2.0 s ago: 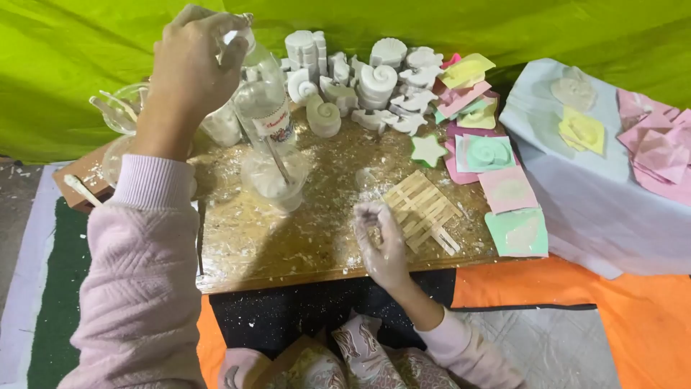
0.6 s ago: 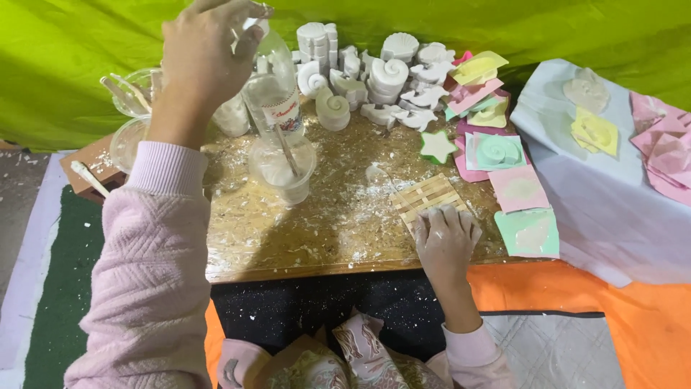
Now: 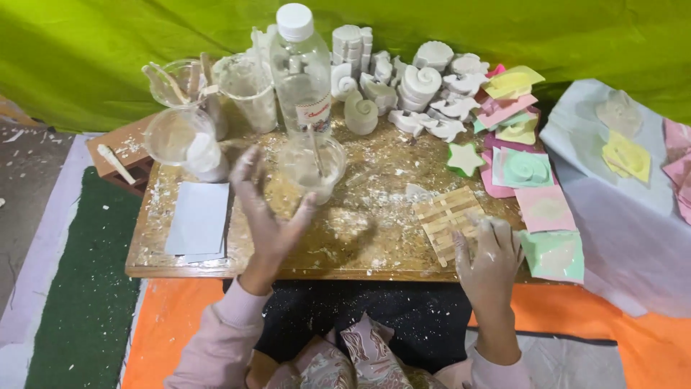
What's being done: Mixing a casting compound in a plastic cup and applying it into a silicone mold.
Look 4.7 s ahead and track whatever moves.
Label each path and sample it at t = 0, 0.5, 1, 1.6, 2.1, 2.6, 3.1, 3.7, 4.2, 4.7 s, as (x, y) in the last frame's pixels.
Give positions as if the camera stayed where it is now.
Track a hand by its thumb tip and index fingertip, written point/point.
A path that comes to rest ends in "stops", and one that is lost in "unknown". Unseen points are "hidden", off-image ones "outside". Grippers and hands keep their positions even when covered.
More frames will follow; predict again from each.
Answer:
clear plastic mixing cup: (313, 169) (319, 179) (333, 196) (345, 196) (354, 204) (359, 208) stops
plaster-coated stirring stick: (315, 150) (321, 166) (330, 180) (339, 196) (350, 192) (359, 199) (348, 198) (359, 199) (343, 197) (355, 194)
left hand: (317, 188)/(257, 147) (348, 205)/(321, 157) (350, 226)/(330, 175) (352, 223)/(338, 182) (350, 224)/(338, 188) (352, 226)/(343, 190) (353, 227)/(345, 190) stops
right hand: (449, 231)/(469, 225) (332, 148)/(323, 150) (358, 187)/(350, 179) (360, 193)/(359, 192) (370, 188)/(371, 191) (376, 197)/(381, 206) (360, 195)/(360, 199) (369, 203)/(374, 206) (362, 189)/(353, 203) (367, 181)/(368, 188)

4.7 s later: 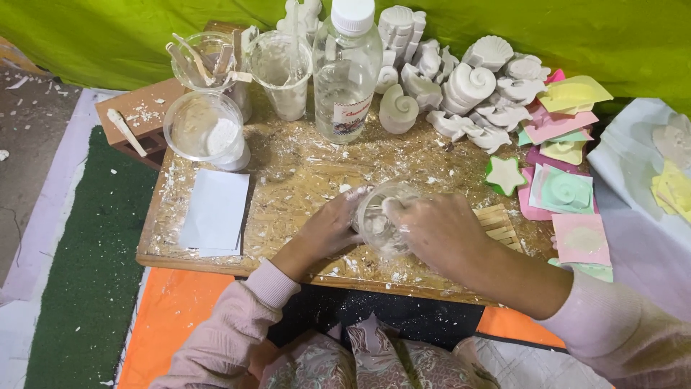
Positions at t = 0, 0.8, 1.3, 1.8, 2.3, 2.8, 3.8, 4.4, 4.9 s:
clear plastic mixing cup: (387, 218) (388, 221) (383, 228) (383, 232) (385, 232) (382, 229) (376, 233) (380, 233) (383, 229)
plaster-coated stirring stick: (387, 211) (385, 212) (378, 215) (381, 218) (386, 220) (387, 222) (374, 224) (382, 222) hidden
left hand: (372, 242)/(368, 196) (371, 242)/(374, 195) (368, 240)/(378, 197) (367, 252)/(359, 202) (369, 253)/(352, 209) (367, 251)/(348, 214) (361, 251)/(357, 209) (372, 249)/(370, 205) (375, 249)/(360, 204)
right hand: (404, 201)/(402, 207) (407, 204)/(404, 208) (398, 213)/(393, 213) (401, 220)/(399, 215) (405, 221)/(411, 224) (401, 222)/(406, 227) (389, 225)/(388, 225) (403, 223)/(402, 222) (403, 221)/(404, 217)

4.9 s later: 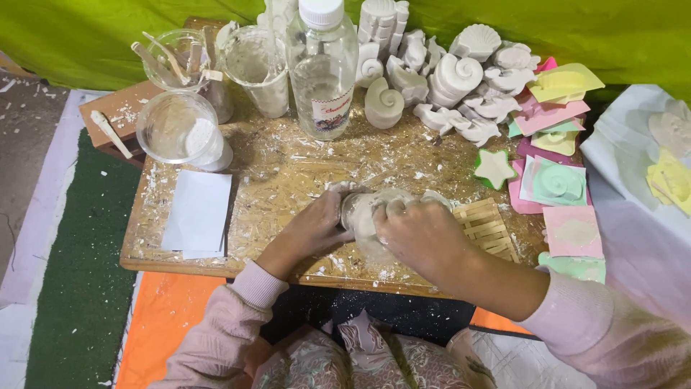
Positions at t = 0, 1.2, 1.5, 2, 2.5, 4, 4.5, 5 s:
clear plastic mixing cup: (374, 224) (362, 231) (358, 221) (359, 228) (361, 229) (357, 226) (361, 218) (359, 194)
plaster-coated stirring stick: hidden (362, 220) (361, 221) (359, 223) (365, 222) (365, 219) (369, 207) (359, 194)
left hand: (366, 245)/(350, 198) (358, 227)/(356, 192) (349, 235)/(346, 194) (356, 235)/(350, 198) (349, 242)/(347, 193) (349, 246)/(343, 201) (365, 234)/(351, 184) (360, 235)/(345, 178)
right hand: (392, 215)/(393, 211) (383, 227)/(387, 220) (381, 215)/(386, 216) (380, 224)/(383, 224) (384, 232)/(387, 227) (385, 216)/(379, 213) (394, 205)/(398, 225) (373, 202)/(381, 203)

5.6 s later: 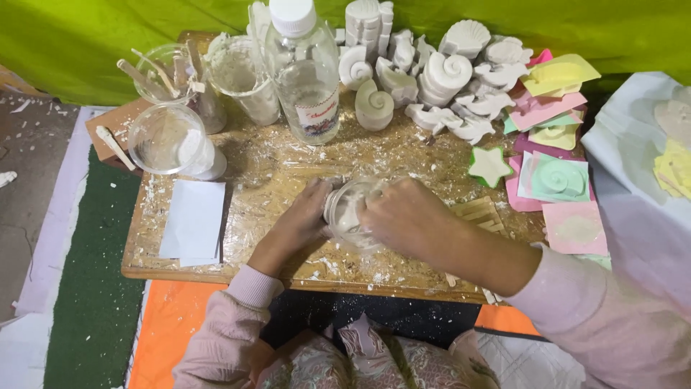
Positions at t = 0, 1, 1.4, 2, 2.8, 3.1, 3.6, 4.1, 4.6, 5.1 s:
clear plastic mixing cup: (355, 213) (356, 217) (358, 216) (357, 225) (360, 223) (356, 228) (355, 226) (357, 218) (361, 224) (360, 223)
plaster-coated stirring stick: (358, 206) (353, 209) (368, 215) (361, 221) (365, 225) (350, 218) (352, 216) (352, 218) (367, 222) (359, 221)
left hand: (353, 223)/(353, 186) (350, 249)/(345, 194) (343, 246)/(344, 199) (348, 250)/(345, 205) (341, 240)/(346, 195) (344, 233)/(345, 204) (339, 227)/(341, 204) (350, 239)/(339, 203) (353, 242)/(344, 192) (342, 248)/(338, 198)
right hand: (375, 205)/(390, 210) (377, 210)/(380, 211) (385, 212)/(394, 221) (377, 218)/(388, 226) (386, 233)/(382, 234) (371, 220)/(367, 216) (375, 215)/(377, 217) (373, 219)/(374, 220) (383, 218)/(387, 229) (375, 217)/(374, 215)

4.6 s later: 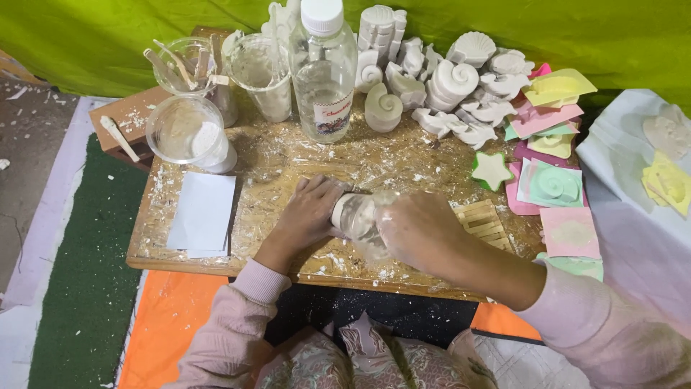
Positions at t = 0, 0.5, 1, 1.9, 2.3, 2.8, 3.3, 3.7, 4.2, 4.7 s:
clear plastic mixing cup: (364, 223) (363, 222) (358, 217) (354, 224) (352, 224) (356, 224) (355, 220) (359, 226) (359, 227) (349, 229)
plaster-coated stirring stick: (373, 219) (366, 218) (360, 220) (363, 221) (358, 220) (367, 223) (359, 222) (368, 217) (372, 219) (354, 230)
left hand: (356, 240)/(349, 191) (345, 245)/(343, 196) (342, 242)/(352, 192) (347, 235)/(344, 200) (347, 236)/(341, 201) (346, 237)/(342, 199) (351, 237)/(342, 198) (349, 238)/(341, 197) (350, 234)/(344, 197) (349, 224)/(341, 206)
right hand: (389, 216)/(392, 227) (381, 214)/(379, 213) (379, 213)/(383, 218) (376, 216)/(381, 218) (375, 222)/(382, 222) (380, 223)/(390, 233) (372, 215)/(381, 229) (384, 219)/(387, 225) (391, 220)/(390, 228) (373, 237)/(373, 238)

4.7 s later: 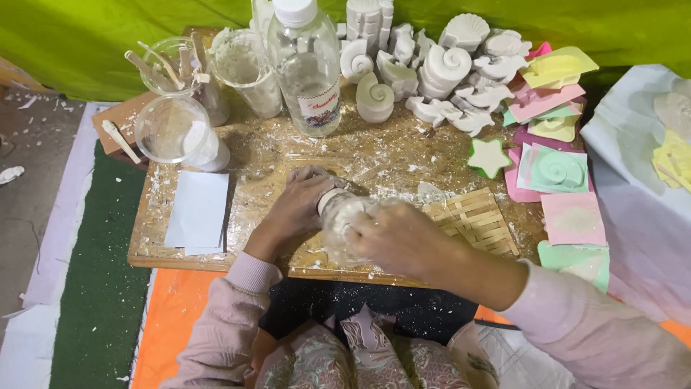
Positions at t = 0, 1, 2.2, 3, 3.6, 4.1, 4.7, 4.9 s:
clear plastic mixing cup: (345, 223) (351, 209) (346, 183) (354, 183) (352, 186) (357, 183) (338, 185) (338, 185)
plaster-coated stirring stick: (348, 224) (354, 205) (355, 193) stops
wooden craft stick: hidden hidden (161, 58) (147, 27) (165, 57) (193, 59) (179, 28) (176, 22)
left hand: (345, 217)/(336, 200) (349, 232)/(343, 193) (337, 223)/(331, 175) (348, 219)/(326, 165) (349, 219)/(331, 167) (349, 221)/(332, 164) (291, 235)/(279, 164) (217, 145)/(199, 142)
right hand: (368, 229)/(369, 231) (372, 197)/(369, 196) (173, 30)/(177, 39) outside (156, 30)/(161, 28) (220, 20)/(189, 34) outside outside

